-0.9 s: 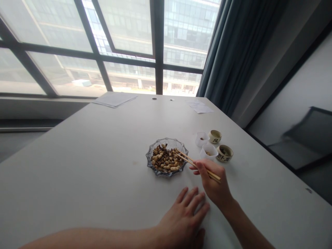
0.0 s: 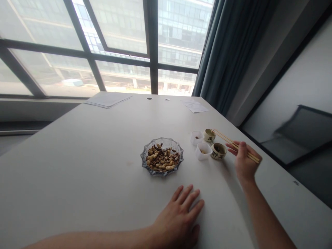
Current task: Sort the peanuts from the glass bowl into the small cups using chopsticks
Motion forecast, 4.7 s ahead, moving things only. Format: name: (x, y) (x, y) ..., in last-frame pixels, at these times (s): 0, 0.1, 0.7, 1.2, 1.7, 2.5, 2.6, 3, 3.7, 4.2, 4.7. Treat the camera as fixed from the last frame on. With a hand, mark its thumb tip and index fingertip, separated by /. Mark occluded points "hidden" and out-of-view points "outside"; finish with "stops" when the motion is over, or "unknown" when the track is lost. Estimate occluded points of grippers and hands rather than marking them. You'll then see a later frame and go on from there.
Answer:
pair of wooden chopsticks: (237, 147) (239, 147) (195, 162) (192, 163) (241, 158) (200, 165) (197, 166) (192, 166) (193, 164) (202, 160) (221, 149)
right hand: (243, 141)/(234, 143) (244, 141)/(235, 143) (195, 160)/(190, 160) (191, 160)/(184, 165) (241, 146)/(233, 151) (199, 162)/(193, 166) (195, 164)/(191, 168) (189, 164)/(186, 172) (190, 162)/(187, 169) (202, 157)/(196, 159) (223, 145)/(217, 145)

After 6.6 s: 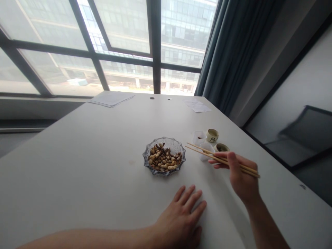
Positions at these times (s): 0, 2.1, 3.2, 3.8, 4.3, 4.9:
pair of wooden chopsticks: (222, 160) (188, 141) (229, 131) (246, 132) (253, 134) (187, 139)
left hand: (204, 233)/(207, 206) (201, 217)/(205, 205) (202, 230)/(205, 205) (200, 229)/(206, 205) (202, 229)/(206, 206) (204, 230)/(206, 206)
right hand: (227, 152)/(217, 155) (176, 136)/(182, 147) (214, 117)/(214, 131) (234, 124)/(238, 132) (241, 127)/(245, 132) (177, 133)/(178, 142)

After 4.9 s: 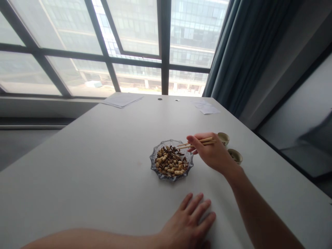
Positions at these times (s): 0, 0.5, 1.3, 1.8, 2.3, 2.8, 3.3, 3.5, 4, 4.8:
pair of wooden chopsticks: (196, 144) (195, 144) (237, 130) (217, 135) (191, 145) (190, 146) (193, 146) (195, 145) (239, 129) (193, 145)
right hand: (185, 137)/(186, 145) (186, 134)/(187, 145) (224, 120)/(226, 129) (209, 125)/(206, 132) (184, 137)/(184, 148) (183, 138)/(184, 149) (186, 137)/(187, 148) (186, 136)/(187, 147) (229, 116)/(230, 127) (185, 137)/(186, 147)

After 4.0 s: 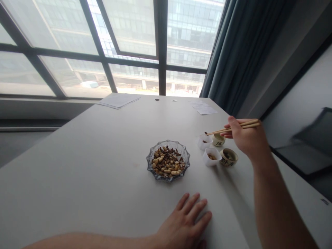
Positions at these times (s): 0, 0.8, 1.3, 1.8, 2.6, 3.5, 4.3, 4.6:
pair of wooden chopsticks: (233, 129) (189, 145) (193, 143) (195, 144) (231, 129) (193, 146) (238, 127) (232, 129)
right hand: (224, 116)/(225, 127) (181, 137)/(182, 147) (186, 133)/(185, 145) (186, 133)/(189, 145) (223, 114)/(224, 128) (184, 139)/(188, 149) (231, 112)/(229, 124) (222, 116)/(224, 125)

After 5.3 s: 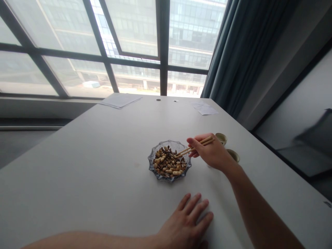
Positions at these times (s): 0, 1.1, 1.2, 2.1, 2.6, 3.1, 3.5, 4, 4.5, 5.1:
pair of wooden chopsticks: (195, 147) (244, 126) (238, 126) (196, 145) (236, 129) (216, 138) (191, 147) (201, 142) (230, 130) (189, 153)
right hand: (184, 141)/(188, 148) (238, 113)/(238, 124) (234, 112)/(232, 123) (187, 135)/(189, 146) (226, 116)/(228, 127) (207, 129)/(207, 136) (183, 139)/(186, 149) (192, 133)/(194, 142) (221, 119)/(224, 128) (180, 152)/(182, 158)

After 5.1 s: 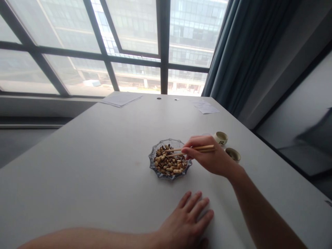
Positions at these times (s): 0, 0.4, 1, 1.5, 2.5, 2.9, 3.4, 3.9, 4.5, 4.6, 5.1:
pair of wooden chopsticks: (190, 151) (188, 151) (248, 139) (186, 154) (209, 144) (220, 140) (181, 152) (257, 140) (215, 138) (199, 142) (192, 146)
right hand: (180, 151)/(182, 156) (179, 150)/(184, 159) (231, 130)/(234, 138) (175, 153)/(178, 161) unknown

